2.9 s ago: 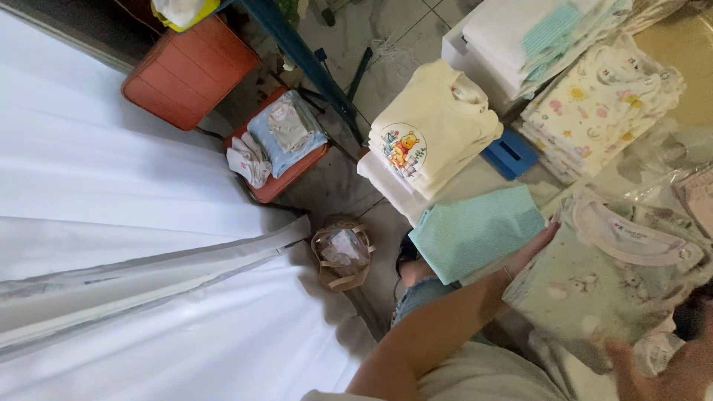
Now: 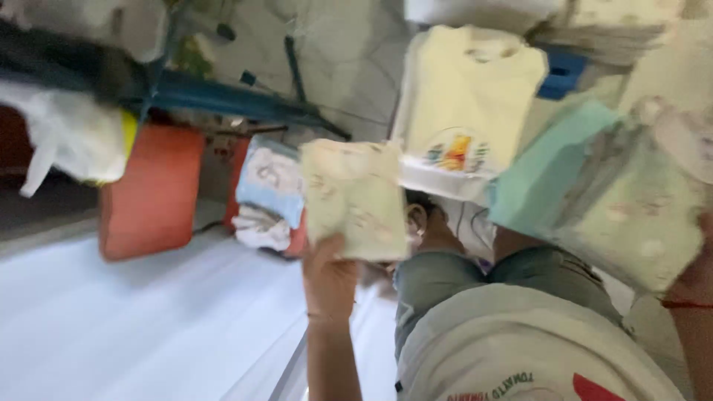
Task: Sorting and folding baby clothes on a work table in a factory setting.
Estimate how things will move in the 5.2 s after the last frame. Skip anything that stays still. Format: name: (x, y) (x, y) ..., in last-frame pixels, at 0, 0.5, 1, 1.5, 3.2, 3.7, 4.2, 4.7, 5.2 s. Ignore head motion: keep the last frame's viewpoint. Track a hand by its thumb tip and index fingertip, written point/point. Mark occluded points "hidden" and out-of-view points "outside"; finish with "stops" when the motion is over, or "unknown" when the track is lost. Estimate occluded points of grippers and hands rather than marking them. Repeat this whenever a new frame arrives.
stack of green printed baby shirts: hidden (615, 191) (582, 203) (549, 216) outside outside outside outside outside
left hand: (344, 242)/(334, 208) outside outside/(710, 132) (658, 193)/(622, 132) (563, 116)/(573, 112) unknown

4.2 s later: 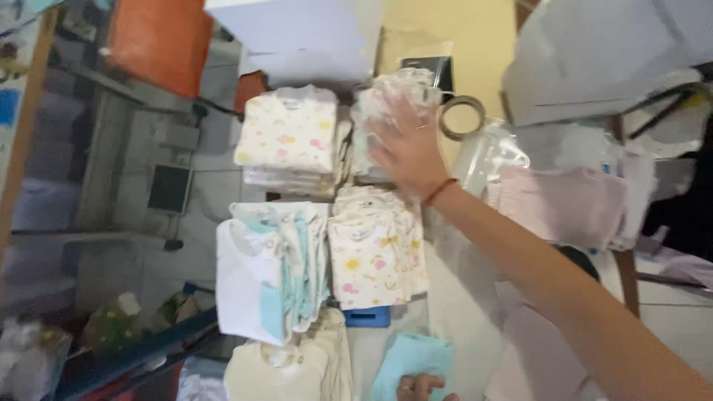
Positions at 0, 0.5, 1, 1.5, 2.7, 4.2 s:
stack of folded pink pants: (557, 206) (545, 210) (550, 225) outside (420, 398) outside
pink baby pants: (535, 351) (535, 351) (535, 351) (535, 351) (535, 351) outside
left hand: (457, 390)/(437, 389) (447, 399)/(442, 386) (452, 390)/(450, 392) outside/(456, 398) outside/(388, 396) outside
right hand: (367, 143)/(362, 127) (581, 203)/(600, 181) (581, 247)/(590, 233) outside outside outside

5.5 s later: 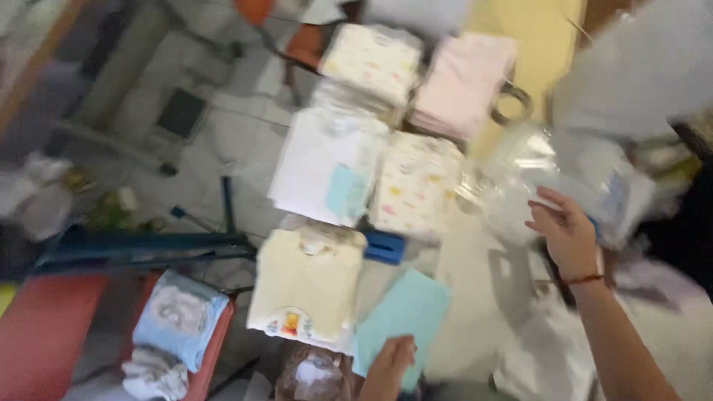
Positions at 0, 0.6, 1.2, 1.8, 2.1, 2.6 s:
stack of folded turquoise pants: (403, 323) (403, 323) (406, 326) (464, 342) (467, 356) (416, 344)
left hand: (406, 344)/(414, 347) (445, 390)/(444, 378) (396, 331)/(372, 311) (433, 389)/(429, 359) (428, 389)/(415, 357) (386, 376)/(365, 339)
right hand: (537, 209)/(538, 194) (523, 373)/(559, 348) (459, 360)/(460, 339) (457, 351)/(432, 347) (459, 356)/(439, 343) (444, 324)/(469, 294)

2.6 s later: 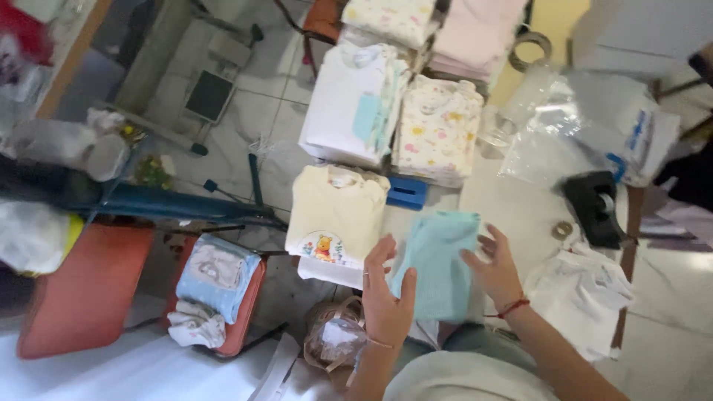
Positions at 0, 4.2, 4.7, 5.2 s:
left hand: (409, 269)/(390, 241) (229, 282)/(243, 267) (217, 304)/(217, 306) (204, 312)/(189, 332)

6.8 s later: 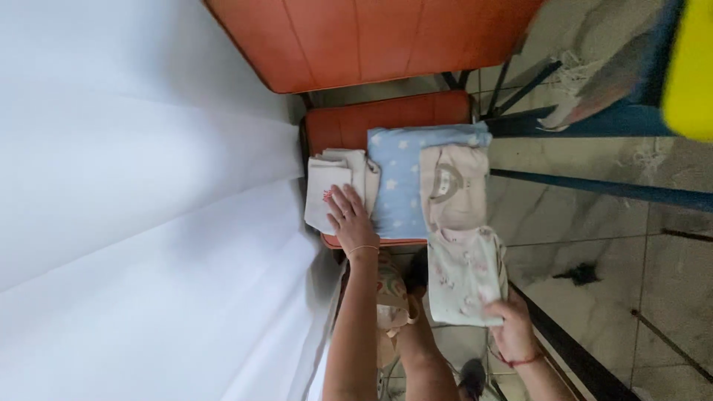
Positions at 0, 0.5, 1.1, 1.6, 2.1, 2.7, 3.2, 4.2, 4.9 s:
folded green printed shirts with pink collar: (466, 276) (515, 331) (514, 372) outside outside outside outside outside outside
left hand: (356, 217)/(344, 188) (479, 213)/(445, 209) (455, 214)/(432, 197) outside outside outside outside outside outside
right hand: (489, 310)/(483, 294) (537, 381)/(536, 365) outside/(531, 382) outside outside outside outside outside outside

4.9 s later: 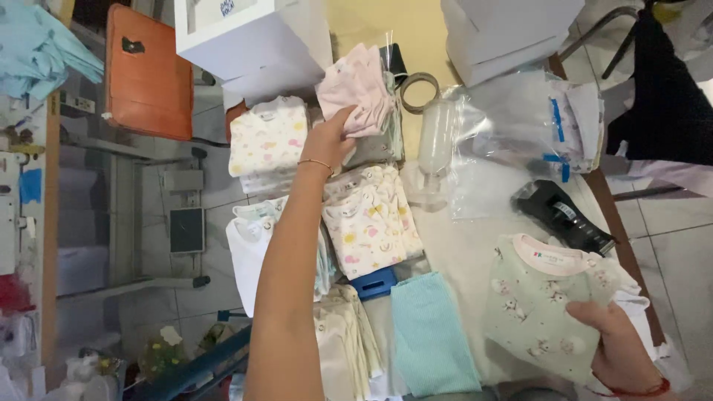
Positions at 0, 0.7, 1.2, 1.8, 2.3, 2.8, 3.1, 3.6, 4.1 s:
stack of green printed baby shirts: (388, 128) (388, 128) (388, 128) (325, 96) (357, 102) (358, 115) stops
folded green printed shirts with pink collar: (548, 306) (601, 298) (598, 260) (398, 101) hidden hidden hidden hidden hidden
stack of folded pink pants: (356, 91) (372, 103) (486, 276) (486, 276) (486, 276) (493, 281) (494, 283) (489, 282) (433, 205)
left hand: (347, 141)/(356, 110) (372, 146)/(373, 121) (490, 276)/(479, 260) (288, 101)/(272, 85) (375, 149)/(382, 124) (485, 279)/(453, 260) (484, 271)/(459, 263) (480, 274)/(457, 268) (383, 254)/(379, 233)
right hand: (568, 306)/(550, 278) (631, 298)/(606, 274) (635, 269)/(601, 242) (427, 90)/(410, 96) (434, 143)/(441, 133) (493, 290)/(508, 287) (487, 287)/(499, 286) (486, 284)/(518, 271) (430, 217)/(428, 181)

